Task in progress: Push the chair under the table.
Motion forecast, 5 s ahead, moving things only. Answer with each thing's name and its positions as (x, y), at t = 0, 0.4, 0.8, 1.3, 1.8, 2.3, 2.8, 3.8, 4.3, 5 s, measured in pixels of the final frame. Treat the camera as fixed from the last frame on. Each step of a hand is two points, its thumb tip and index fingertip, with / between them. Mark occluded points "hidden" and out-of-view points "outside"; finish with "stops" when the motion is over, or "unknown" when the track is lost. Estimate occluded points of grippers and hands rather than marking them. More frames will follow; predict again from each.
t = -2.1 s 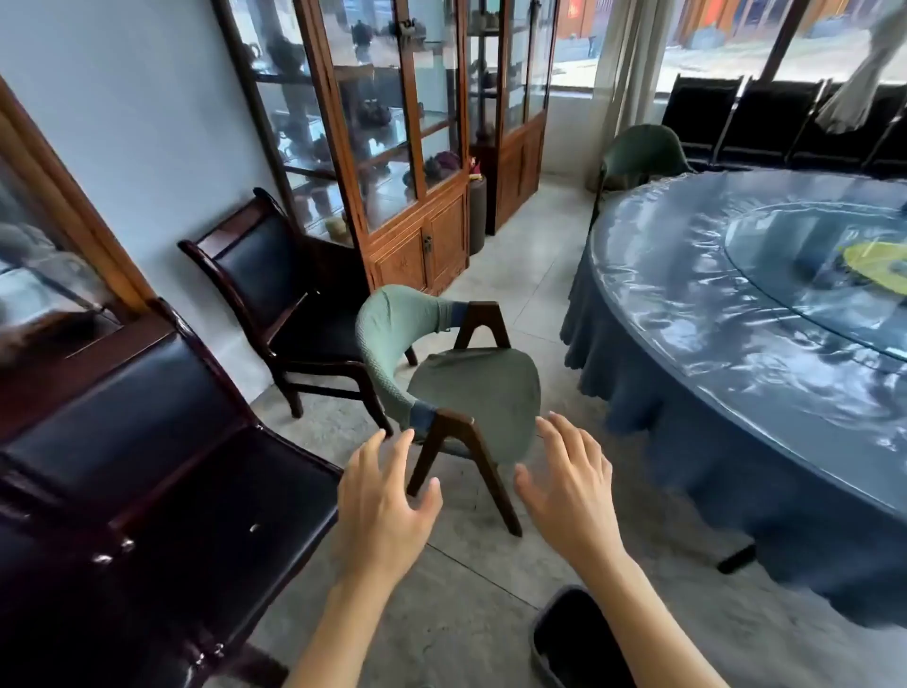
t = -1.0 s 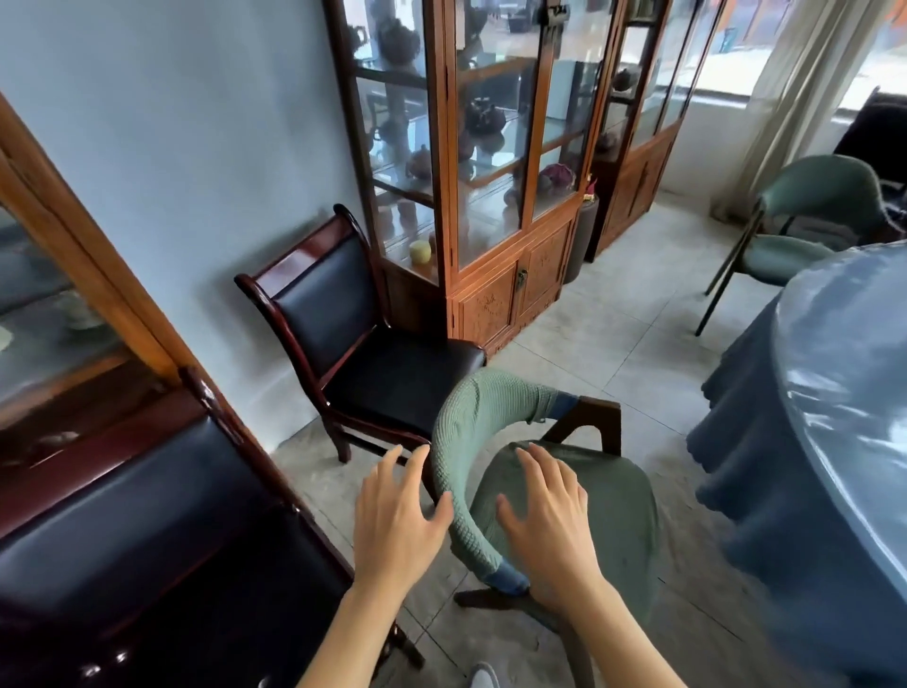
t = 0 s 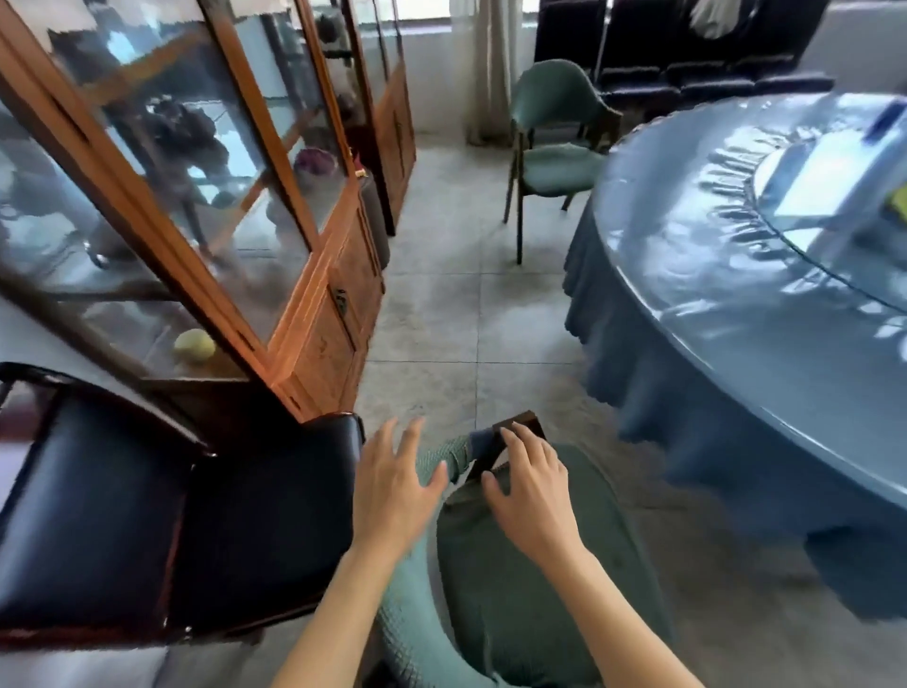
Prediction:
green upholstered wooden armchair: (517, 575) (517, 575) (517, 575) (517, 575) (517, 575) (501, 564) (506, 563) (515, 581) (536, 597) (548, 607)
left hand: (444, 463)/(420, 420) (480, 457)/(481, 413) (516, 506)/(528, 456) (515, 521)/(530, 474) (453, 538)/(481, 498) (410, 533)/(428, 473) (397, 528)/(393, 480) (398, 577)/(401, 530) (423, 630)/(417, 582) (441, 659)/(433, 608)
right hand: (488, 475)/(505, 436) (509, 479)/(549, 458) (557, 543)/(606, 537) (546, 556)/(594, 555) (474, 584)/(523, 600) (435, 636)/outside (410, 629)/(417, 675) outside outside outside

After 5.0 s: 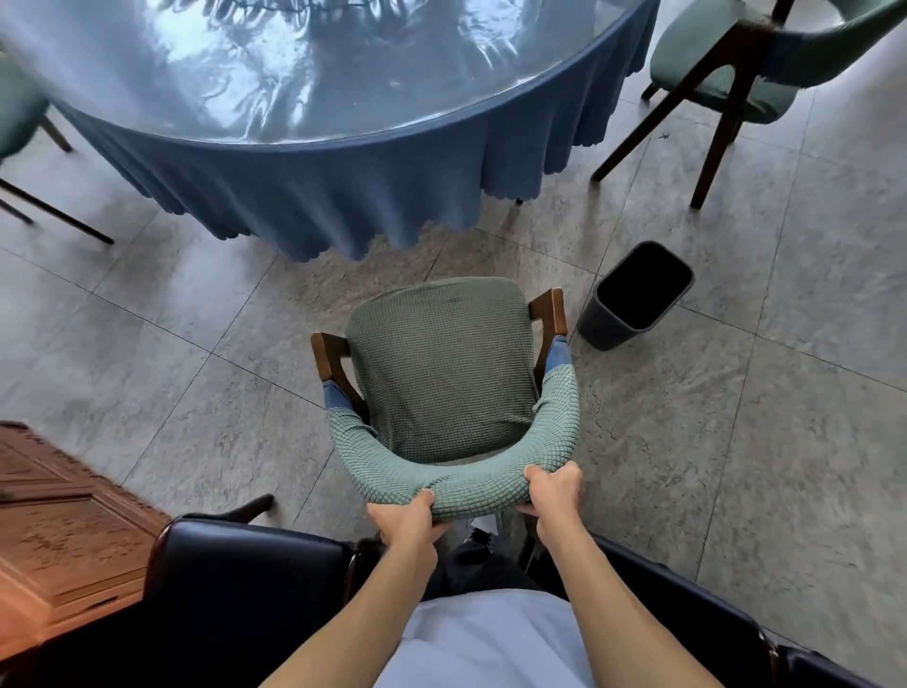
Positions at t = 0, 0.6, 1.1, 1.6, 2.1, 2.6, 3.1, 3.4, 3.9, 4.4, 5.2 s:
green upholstered wooden armchair: (446, 393) (448, 390) (443, 363) (432, 324) (424, 294) (425, 281) (426, 274) (426, 272) (424, 273) stops
left hand: (434, 498)/(397, 492) (436, 496)/(399, 479) (430, 448)/(388, 433) (412, 379)/(372, 375) (394, 325)/(359, 323) (396, 284)/(361, 289) (396, 240)/(356, 250) (391, 221)/(354, 232) (382, 197)/(343, 212) (371, 174)/(331, 195) (367, 159)/(334, 177)
right hand: (529, 474)/(545, 468) (530, 463)/(547, 455) (521, 426)/(535, 412) (501, 362)/(512, 351) (484, 308)/(493, 299) (480, 261)/(489, 255) (477, 219)/(487, 217) (471, 206)/(489, 205) (462, 185)/(481, 187) (451, 166)/(471, 171) (446, 152)/(464, 159)

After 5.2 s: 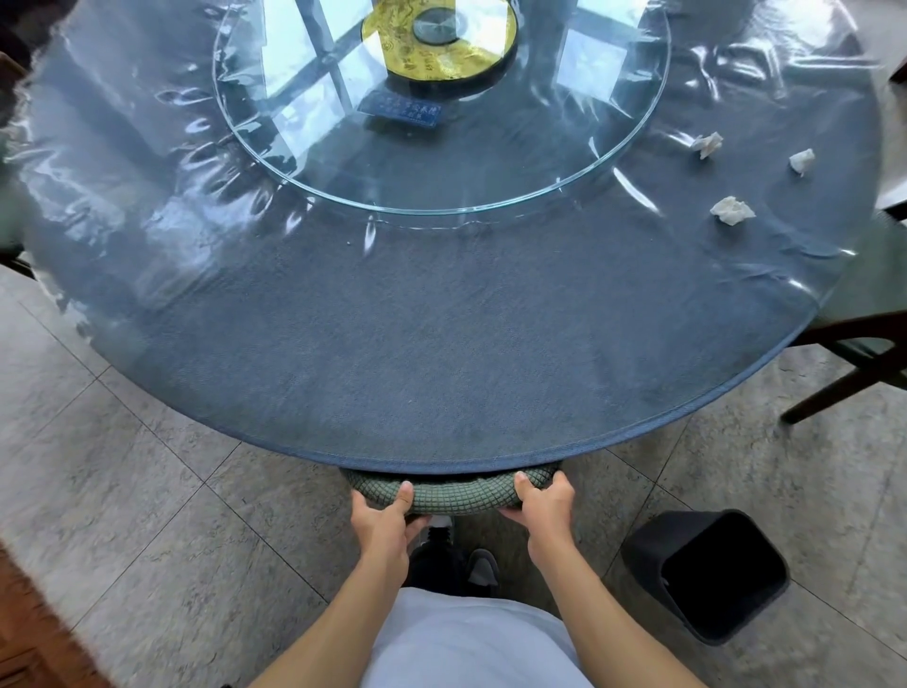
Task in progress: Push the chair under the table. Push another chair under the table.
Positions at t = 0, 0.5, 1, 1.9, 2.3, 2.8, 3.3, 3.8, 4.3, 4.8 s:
green upholstered wooden armchair: (451, 491) (451, 485) (452, 466) (455, 447) (455, 447) (455, 447) hidden hidden hidden hidden
left hand: (410, 489)/(364, 481) (412, 488)/(366, 479) (404, 495)/(361, 484) (420, 494)/(363, 432) (377, 502)/(309, 443) (163, 500)/(71, 457) outside outside outside outside
right hand: (517, 478)/(536, 471) (517, 479)/(539, 470) (531, 485)/(556, 465) (514, 473)/(544, 405) (463, 469)/(490, 397) (236, 453)/(263, 382) outside outside outside outside

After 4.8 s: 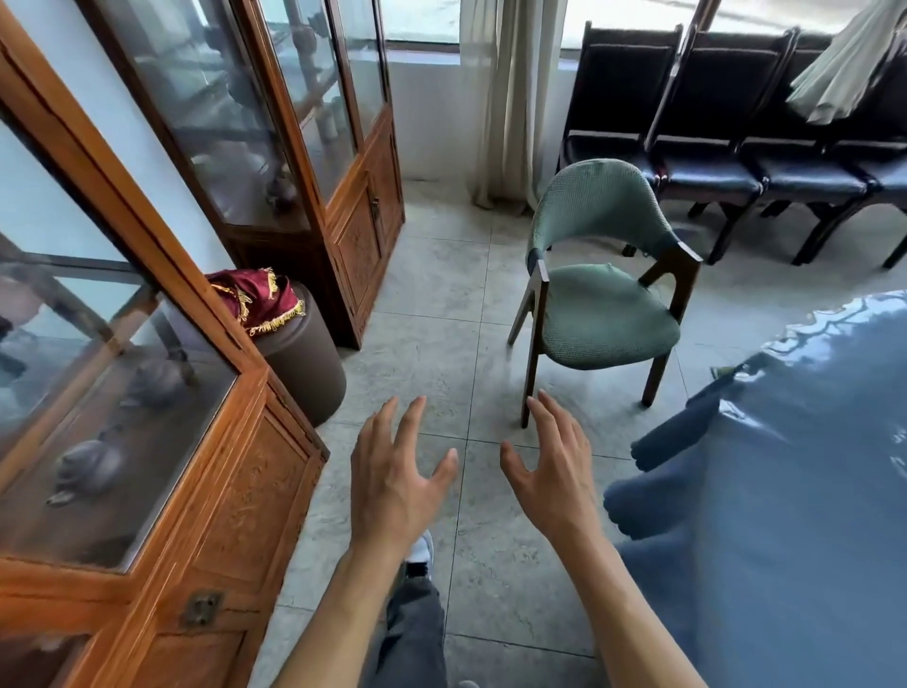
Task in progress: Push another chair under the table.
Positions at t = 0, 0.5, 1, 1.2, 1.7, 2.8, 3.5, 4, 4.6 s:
left hand: (453, 448)/(420, 399) (404, 276)/(382, 243) (418, 198)/(400, 171) (432, 167)/(416, 145) (454, 121)/(439, 105) (469, 58)/(465, 45) (560, 53)/(563, 40) (627, 70)/(640, 57) (677, 104)/(704, 100)
right hand: (505, 441)/(530, 399) (444, 276)/(469, 260) (451, 202)/(471, 190) (463, 178)/(481, 163) (478, 124)/(493, 119) (489, 74)/(504, 63) (575, 58)/(593, 58) (639, 79)/(662, 78) (670, 113)/(685, 120)

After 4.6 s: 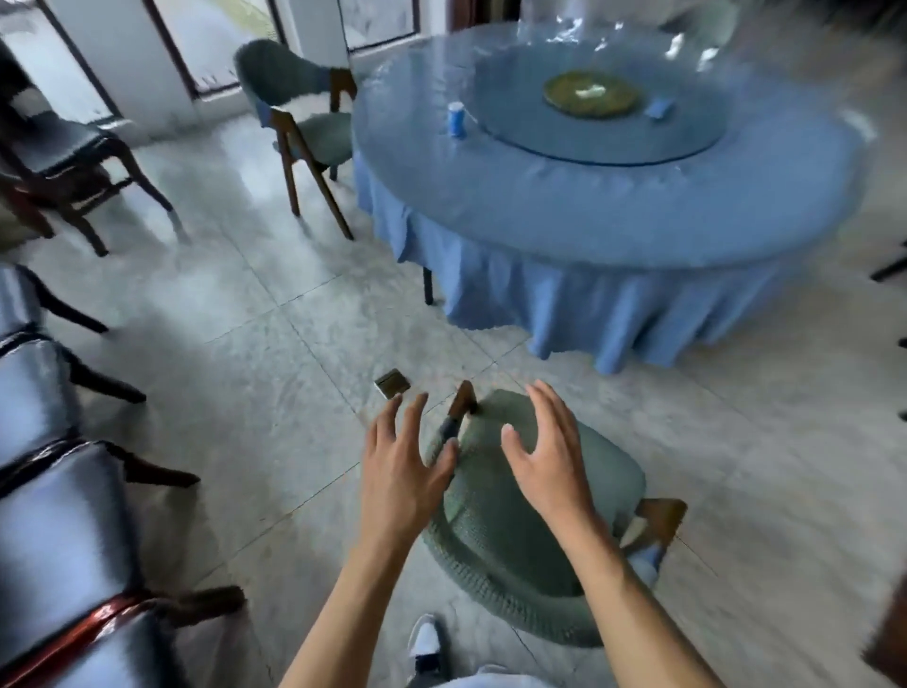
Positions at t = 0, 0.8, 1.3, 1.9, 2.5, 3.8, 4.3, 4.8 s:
green upholstered wooden armchair: (539, 518) (539, 518) (539, 518) (529, 511) (529, 511) (578, 542) (585, 549) (586, 550)
left hand: (452, 440)/(422, 395) (559, 511)/(542, 454) (494, 550)/(458, 495) (477, 560)/(442, 528) (465, 567)/(432, 516) (576, 651)/(523, 620) (597, 675)/(537, 630) (599, 679)/(545, 629)
right hand: (508, 428)/(527, 388) (634, 541)/(677, 520) (585, 596)/(629, 588) (549, 607)/(582, 627) (553, 624)/(578, 627) (696, 680)/(710, 680) outside/(718, 687) outside/(717, 680)

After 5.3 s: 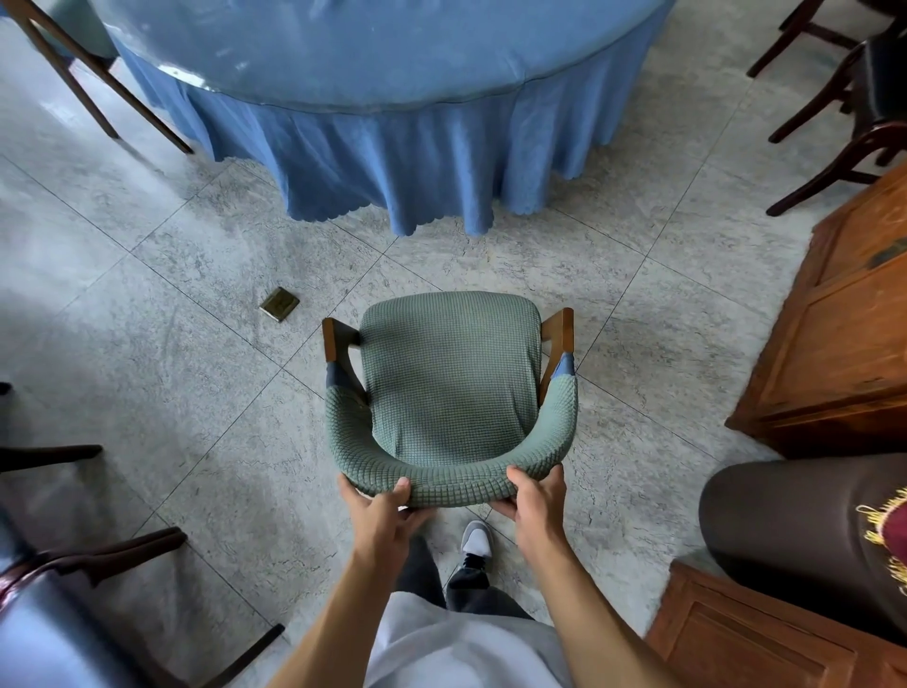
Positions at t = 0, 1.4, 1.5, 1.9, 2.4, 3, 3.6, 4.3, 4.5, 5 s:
green upholstered wooden armchair: (451, 397) (422, 259) (420, 250) (413, 221) (414, 198) (417, 150) (420, 133) (415, 122) (414, 117) (414, 113)
left hand: (408, 491)/(375, 466) (389, 323)/(363, 309) (386, 312)/(360, 299) (382, 279)/(356, 264) (383, 255)/(354, 242) (387, 192)/(361, 182) (388, 154)/(362, 150) (385, 125)/(351, 126) (383, 111)/(350, 117) (382, 104)/(352, 109)
right hand: (509, 471)/(528, 456) (479, 317)/(497, 313) (476, 308)/(493, 303) (468, 277)/(484, 270) (466, 251)/(479, 244) (465, 191)/(479, 192) (461, 151)/(476, 151) (456, 120)/(470, 124) (454, 110)/(467, 117) (451, 99)/(466, 113)

